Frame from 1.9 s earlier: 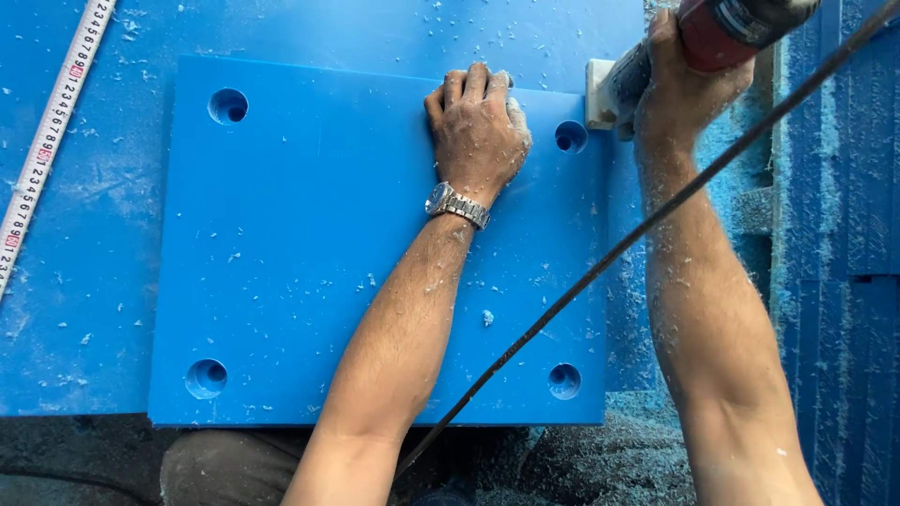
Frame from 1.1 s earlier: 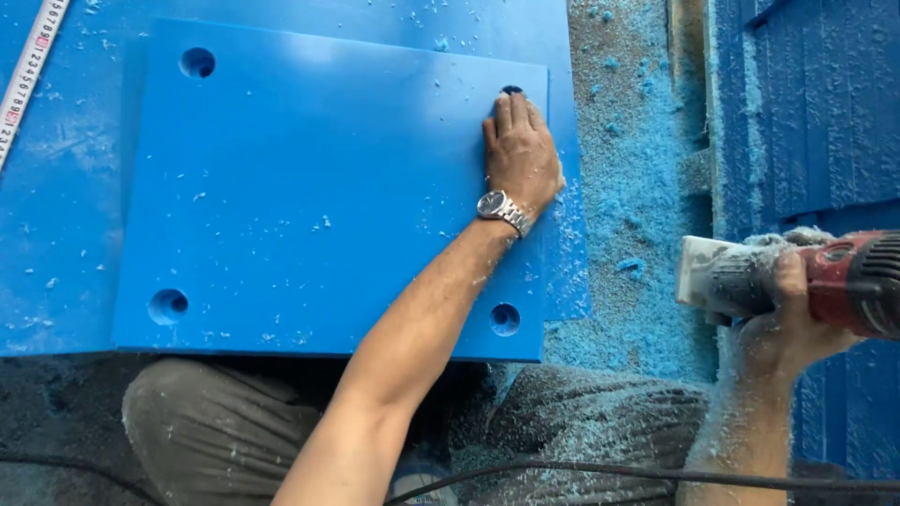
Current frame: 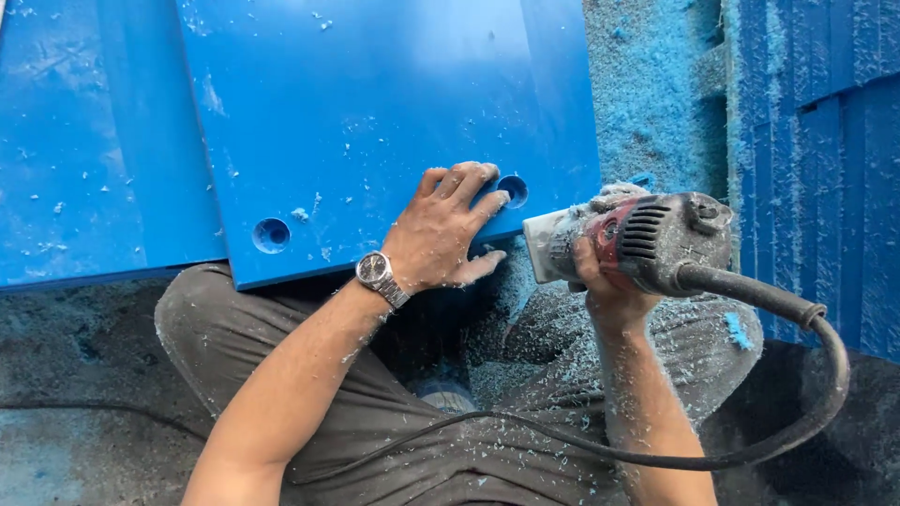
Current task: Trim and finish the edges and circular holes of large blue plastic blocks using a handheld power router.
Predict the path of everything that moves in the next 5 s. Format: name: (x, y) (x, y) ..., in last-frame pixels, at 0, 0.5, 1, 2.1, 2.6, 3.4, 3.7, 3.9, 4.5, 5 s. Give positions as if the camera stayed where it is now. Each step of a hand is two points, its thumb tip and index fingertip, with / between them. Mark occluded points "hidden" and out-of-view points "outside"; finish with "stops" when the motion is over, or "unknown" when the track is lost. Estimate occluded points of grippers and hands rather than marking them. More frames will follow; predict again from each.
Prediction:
blue plastic block with four holes: (370, 84) (364, 100) stops
red and black corded power router: (630, 242) (621, 241) (631, 241) (637, 236) (638, 233) (640, 225) (641, 220) (639, 214) (639, 198) (639, 185)
left hand: (497, 258)/(500, 195) (519, 289)/(501, 201) (531, 283)/(502, 207) (538, 283)/(500, 208) (539, 281)/(499, 208) (514, 267)/(503, 211) (501, 249)/(504, 211) (497, 248)/(504, 211) (494, 248)/(506, 215) (492, 250)/(505, 219)
right hand: (582, 247)/(630, 219) (572, 244)/(622, 211) (583, 242)/(641, 214) (586, 239)/(640, 206) (590, 239)/(647, 207) (591, 229)/(653, 199) (594, 223)/(655, 196) (591, 218)/(651, 188) (591, 204)/(653, 177) (588, 189)/(646, 162)

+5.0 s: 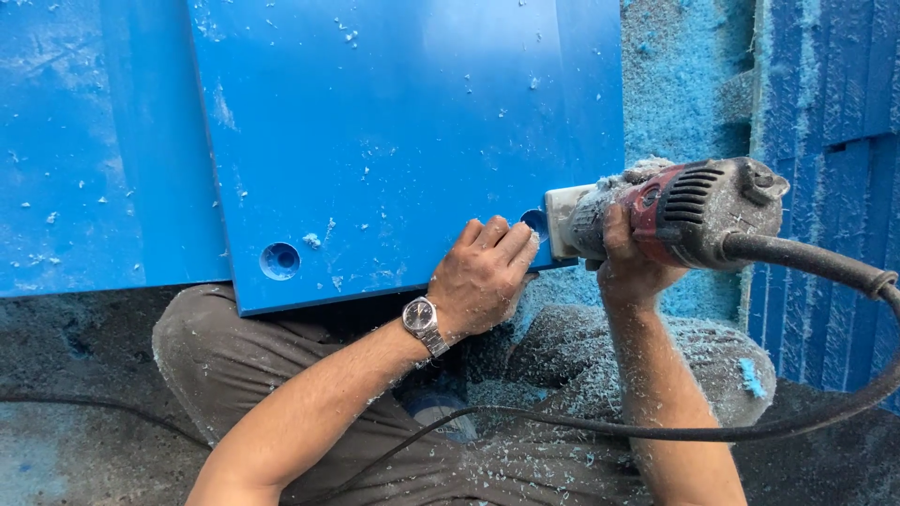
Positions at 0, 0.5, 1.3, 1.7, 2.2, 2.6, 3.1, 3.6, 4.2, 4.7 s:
red and black corded power router: (664, 214) (663, 194) (664, 170) (664, 157) (664, 139) (665, 122) (671, 105) (674, 86) (674, 67) (674, 49)
left hand: (513, 267)/(528, 237) (513, 267)/(529, 238) (513, 266)/(531, 240) (514, 267)/(531, 240) (516, 268)/(532, 241) (520, 266)/(533, 241) (522, 268)/(535, 244) (525, 267)/(536, 244) (527, 266)/(537, 244) (531, 263)/(538, 244)
right hand: (612, 214)/(673, 191) (611, 193)/(681, 168) (609, 166)/(678, 145) (609, 155)/(690, 136) (608, 140)/(696, 121) (611, 125)/(703, 109) (614, 111)/(707, 98) (616, 93)/(710, 72) (615, 73)/(697, 50) (615, 55)/(681, 28)

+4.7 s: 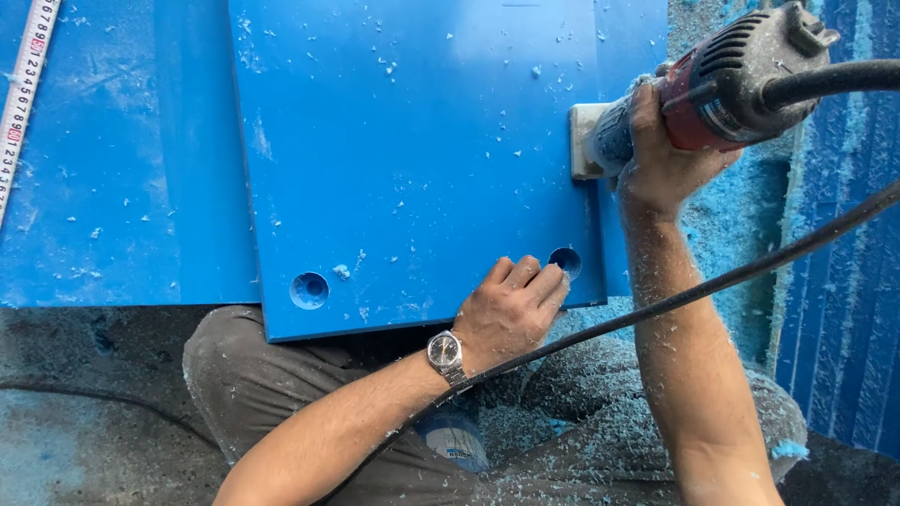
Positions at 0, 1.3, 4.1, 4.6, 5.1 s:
blue plastic block with four holes: (419, 135) (423, 134) (438, 176) stops
red and black corded power router: (699, 100) (699, 66) (698, 177) (706, 176) (707, 160)
left hand: (552, 297)/(559, 278) (552, 309)/(562, 283) (532, 11)/outside stops
right hand: (641, 102)/(706, 81) (647, 68)/(708, 47) (644, 171)/(732, 157) (651, 169)/(742, 161) (651, 158)/(743, 145)

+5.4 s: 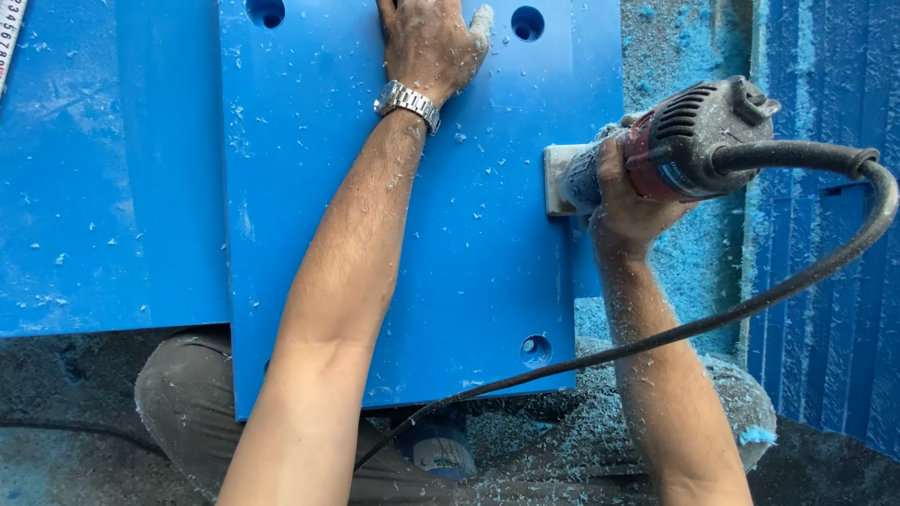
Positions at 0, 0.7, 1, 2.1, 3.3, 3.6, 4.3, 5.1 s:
red and black corded power router: (660, 152) (663, 131) (664, 122) (674, 88) (682, 55) (682, 49) (685, 32) (683, 15)
right hand: (607, 150)/(688, 134) (609, 132)/(688, 112) (612, 120)/(680, 102) (619, 88)/(669, 70) (626, 55)/(667, 42) (626, 51)/(670, 36) (631, 32)/(681, 14) (635, 11)/outside

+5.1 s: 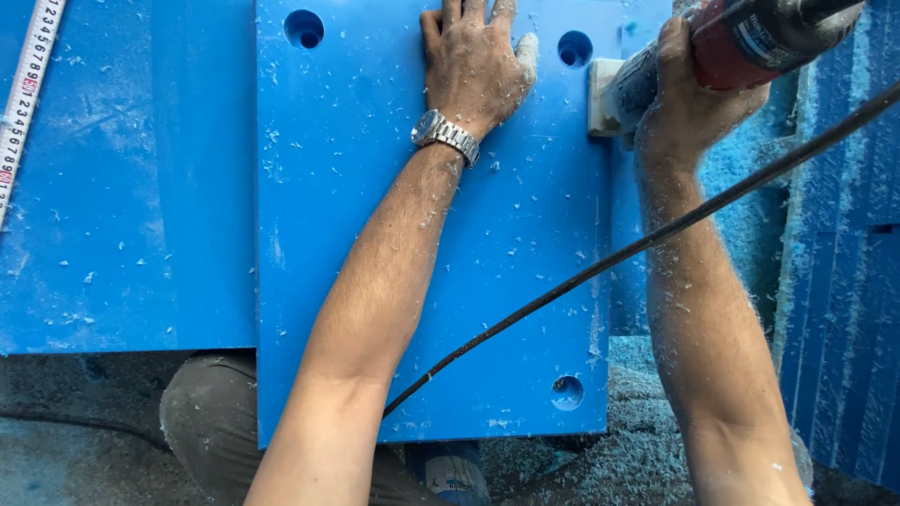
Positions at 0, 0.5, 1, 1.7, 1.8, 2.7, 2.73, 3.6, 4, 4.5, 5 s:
red and black corded power router: (719, 48) (718, 38) (784, 94) (714, 189) (713, 181) (725, 61) (726, 58) (733, 37) (732, 31) (736, 26) (734, 20)
right hand: (671, 42)/(721, 27) (669, 34)/(727, 16) (715, 92)/(796, 68) (658, 191)/(732, 165) (660, 180)/(727, 160) (672, 60)/(732, 46) (673, 59)/(740, 46) (678, 37)/(729, 21) (682, 30)/(728, 17) (684, 19)/(726, 6) (687, 11)/outside

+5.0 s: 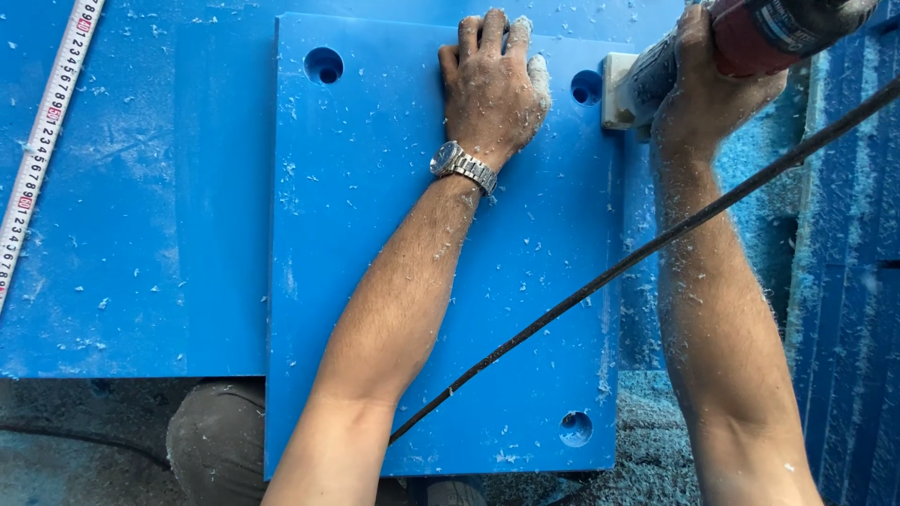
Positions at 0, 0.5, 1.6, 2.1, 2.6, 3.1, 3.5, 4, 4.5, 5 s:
blue plastic block with four holes: (447, 249) (447, 249) (447, 249) (447, 249) (447, 249) (447, 249) (447, 249) (447, 249) (447, 249) (447, 311)
red and black corded power router: (734, 39) (731, 31) (709, 16) (697, 19) (696, 13) (776, 74) (748, 150) (765, 78) (700, 31) (853, 157)
left hand: (532, 62)/(518, 20) (532, 66)/(519, 24) (539, 66)/(526, 23) (543, 67)/(528, 26) (545, 67)/(529, 28) (544, 71)/(530, 41) (543, 74)/(529, 47) (545, 72)/(530, 46) (550, 72)/(533, 42) (585, 141)/(567, 105)
right hand: (688, 31)/(728, 20) (688, 25)/(742, 10) (707, 4)/outside outside outside (724, 65)/(782, 50) (693, 148)/(770, 135) (705, 75)/(763, 58) (716, 14)/outside (802, 157)/outside

